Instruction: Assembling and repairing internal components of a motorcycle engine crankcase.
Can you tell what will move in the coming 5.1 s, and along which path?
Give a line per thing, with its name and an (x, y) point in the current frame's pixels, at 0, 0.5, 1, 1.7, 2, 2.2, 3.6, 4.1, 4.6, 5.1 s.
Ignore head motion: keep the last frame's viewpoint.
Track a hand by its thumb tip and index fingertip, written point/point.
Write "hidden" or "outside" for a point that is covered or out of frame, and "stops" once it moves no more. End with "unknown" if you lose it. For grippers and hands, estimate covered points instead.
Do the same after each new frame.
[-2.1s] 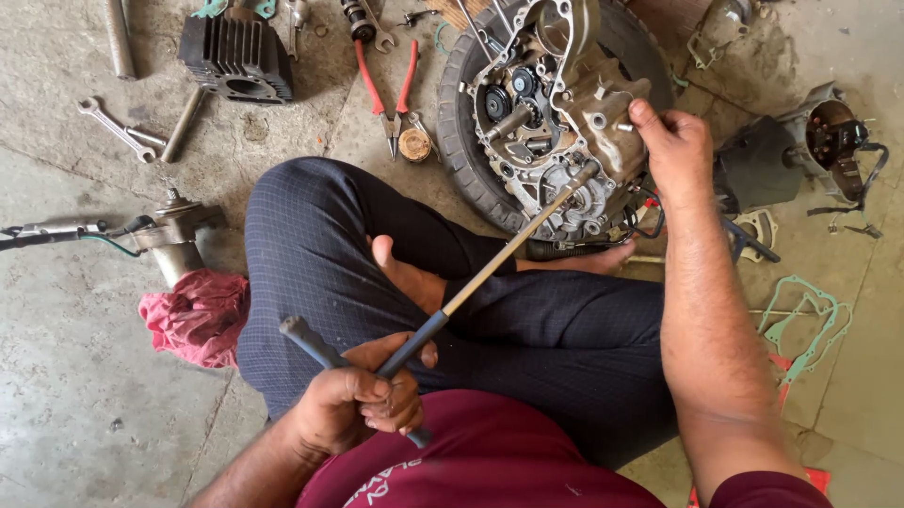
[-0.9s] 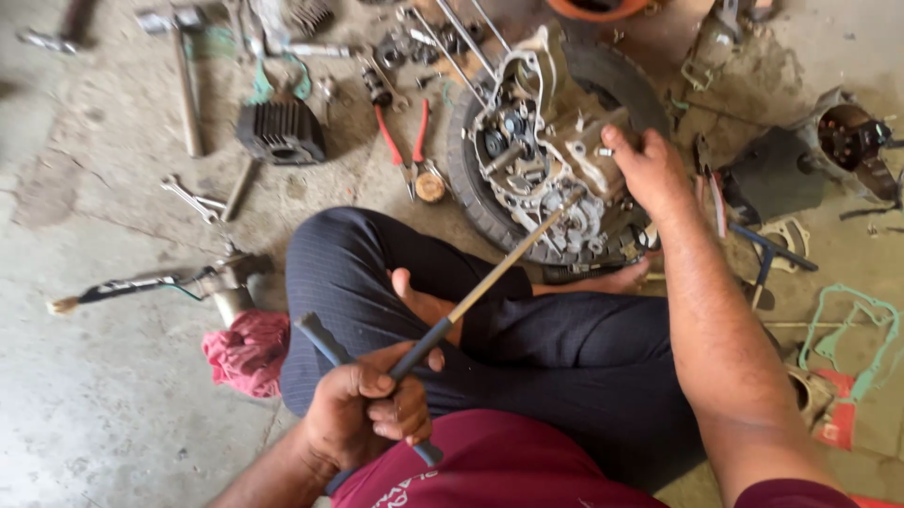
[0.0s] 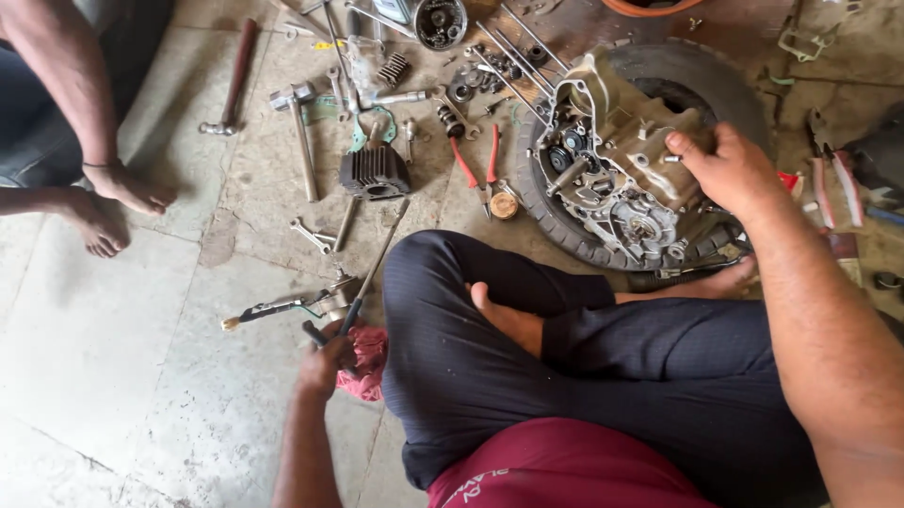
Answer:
T-handle socket wrench: (359, 298) (370, 309) (365, 312) (363, 334) stops
silver engine crankcase: (621, 162) (634, 155) (637, 157) (626, 154) (630, 155) (636, 160) (640, 229) (630, 205) (632, 194) (630, 216)
left hand: (350, 340)/(358, 324) (352, 341)/(360, 330) (351, 339)/(317, 343) (404, 297)/(353, 271) (568, 181)/(499, 123) (640, 63)/outside (664, 146)/(666, 138) (647, 95)/(650, 33) (687, 296)/(653, 196) (627, 327)/(629, 235)
right hand: (669, 140)/(701, 144) (683, 129)/(718, 130) (675, 125)/(713, 119) (671, 124)/(700, 116) (674, 124)/(702, 117) (676, 134)/(702, 122) (724, 147)/(718, 95) (659, 160)/(666, 105) (665, 147)/(664, 113) (671, 196)/(672, 142)

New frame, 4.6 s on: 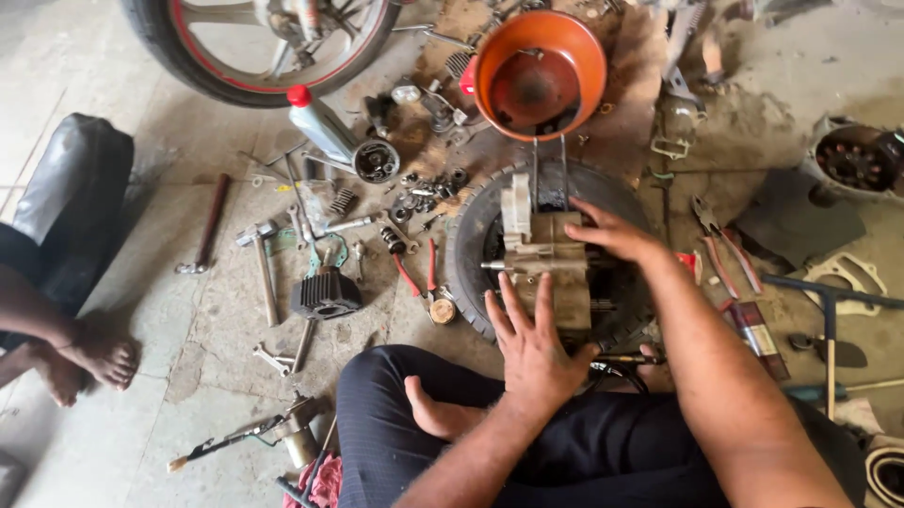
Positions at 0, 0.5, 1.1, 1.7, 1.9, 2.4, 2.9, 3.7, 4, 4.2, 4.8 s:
silver engine crankcase: (547, 268) (543, 287) (527, 280) (526, 255) (523, 259) (547, 259) (546, 257) (565, 247) stops
left hand: (595, 349)/(536, 270) (553, 385)/(531, 303) (471, 317)/(465, 253) (442, 263)/(427, 247) (438, 293)/(435, 290) (473, 268)/(454, 278) (472, 286)/(463, 257) (483, 253)/(480, 238) (488, 261)/(485, 249) (458, 259)/(462, 240) (539, 413)/(544, 379)
right hand: (572, 226)/(574, 198) (576, 265)/(574, 221) (565, 241)/(576, 214) (595, 224)/(605, 204) (632, 233)/(642, 252) (629, 228)/(623, 243) (630, 238)/(614, 236) (647, 239)/(633, 229) (654, 247)/(657, 228) (663, 236)/(669, 229) (583, 414)/(624, 418)

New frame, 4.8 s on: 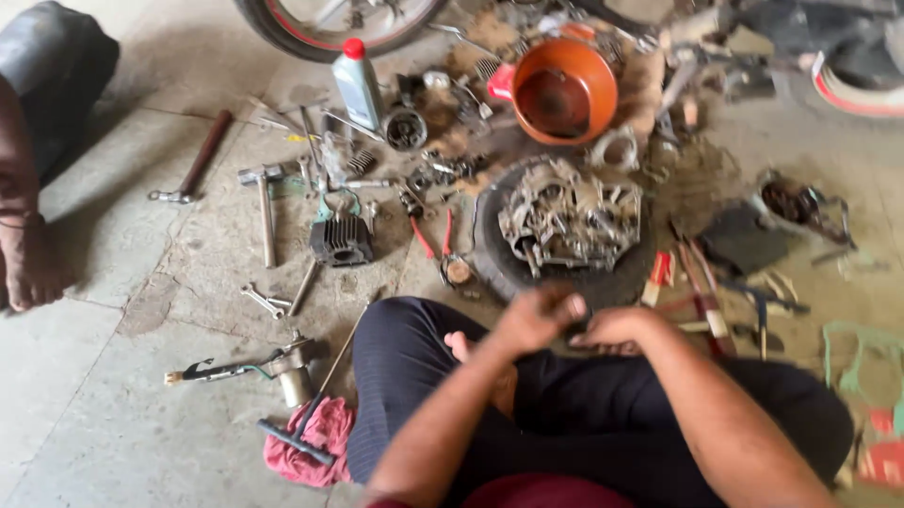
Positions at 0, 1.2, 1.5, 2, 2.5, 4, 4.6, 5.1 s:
silver engine crankcase: (569, 214) (569, 214) (569, 214) (569, 214) (569, 214) (569, 214) (566, 189) (576, 188)
left hand: (580, 306)/(572, 290) (411, 169)/(433, 189) (401, 119)/(413, 122) (424, 156)/(425, 164) (441, 161)/(440, 164) (465, 172)/(462, 172) (468, 152)/(466, 150) (499, 163)/(502, 164)
right hand: (571, 344)/(600, 351) (470, 336)/(501, 316) (470, 309)/(505, 294) (465, 341)/(472, 309) (469, 331)/(466, 301) (554, 213)/(576, 234) (554, 203)/(551, 228) (538, 219)/(564, 246)

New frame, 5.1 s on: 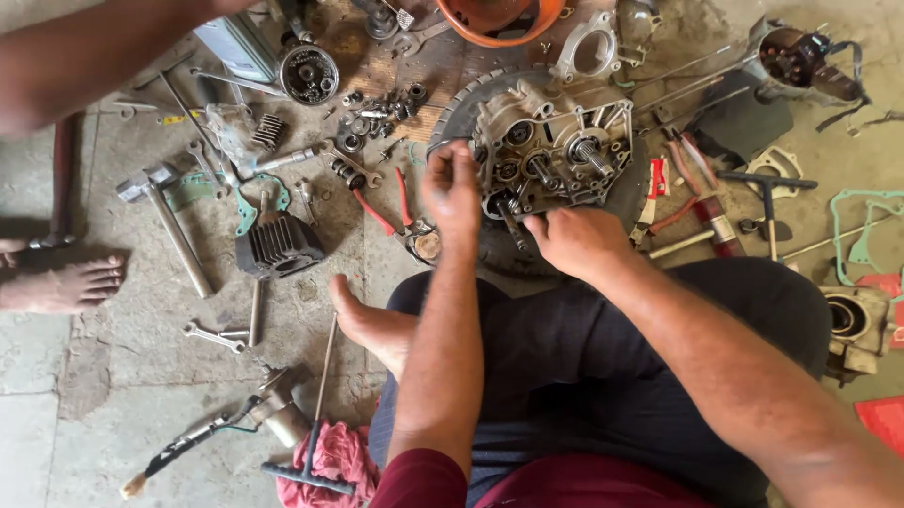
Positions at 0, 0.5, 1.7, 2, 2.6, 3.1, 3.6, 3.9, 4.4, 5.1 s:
left hand: (464, 151)/(466, 149) (510, 237)/(544, 242) (522, 244)/(542, 249) (513, 227)/(535, 237) (519, 247)/(540, 253) (526, 246)/(544, 258) stops
right hand: (528, 219)/(561, 239) (558, 230)/(582, 248) (531, 265)/(558, 278) (528, 275)/(550, 292) (529, 272)/(549, 287) (536, 273)/(551, 291) (542, 272)/(554, 297) stops

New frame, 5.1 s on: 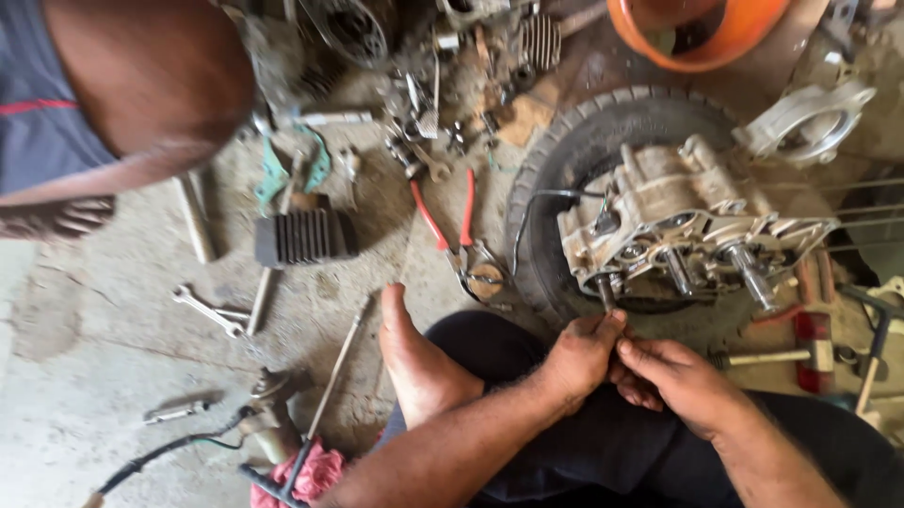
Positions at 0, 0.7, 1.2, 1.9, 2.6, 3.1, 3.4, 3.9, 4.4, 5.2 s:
left hand: (619, 311)/(631, 340) (609, 295)/(623, 316) (606, 289)/(617, 315) (607, 288)/(613, 315) (610, 296)/(604, 306) (602, 281)/(604, 311) (571, 271)/(586, 291) (566, 249)/(542, 261) (496, 123)/(479, 135) (511, 98)/(500, 65)
right hand: (626, 345)/(620, 378) (600, 348)/(618, 370) (604, 339)/(616, 355) (604, 332)/(611, 358) (605, 329)/(601, 357) (605, 320)/(597, 348) (592, 312)/(596, 332) (604, 273)/(591, 276) (590, 282)/(577, 286) (594, 288)/(577, 305)

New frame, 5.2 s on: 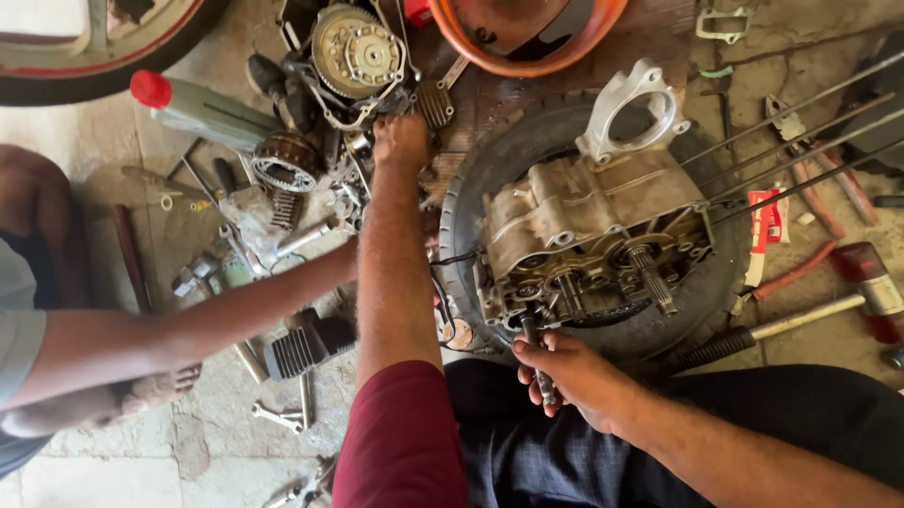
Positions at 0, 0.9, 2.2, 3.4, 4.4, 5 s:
small round metal ratchet gear: (397, 103) (527, 296) (563, 310) (383, 293) (522, 383) (529, 376)
left hand: (435, 155)/(416, 130) (539, 313)/(502, 278) (547, 327)/(536, 292) (402, 304)/(360, 287) (518, 416)/(487, 380) (516, 406)/(490, 375)
right hand: (519, 341)/(519, 357) (579, 322)/(586, 278) (586, 302)/(562, 277) (522, 356)/(563, 372) (572, 388)/(549, 346) (559, 374)/(552, 339)

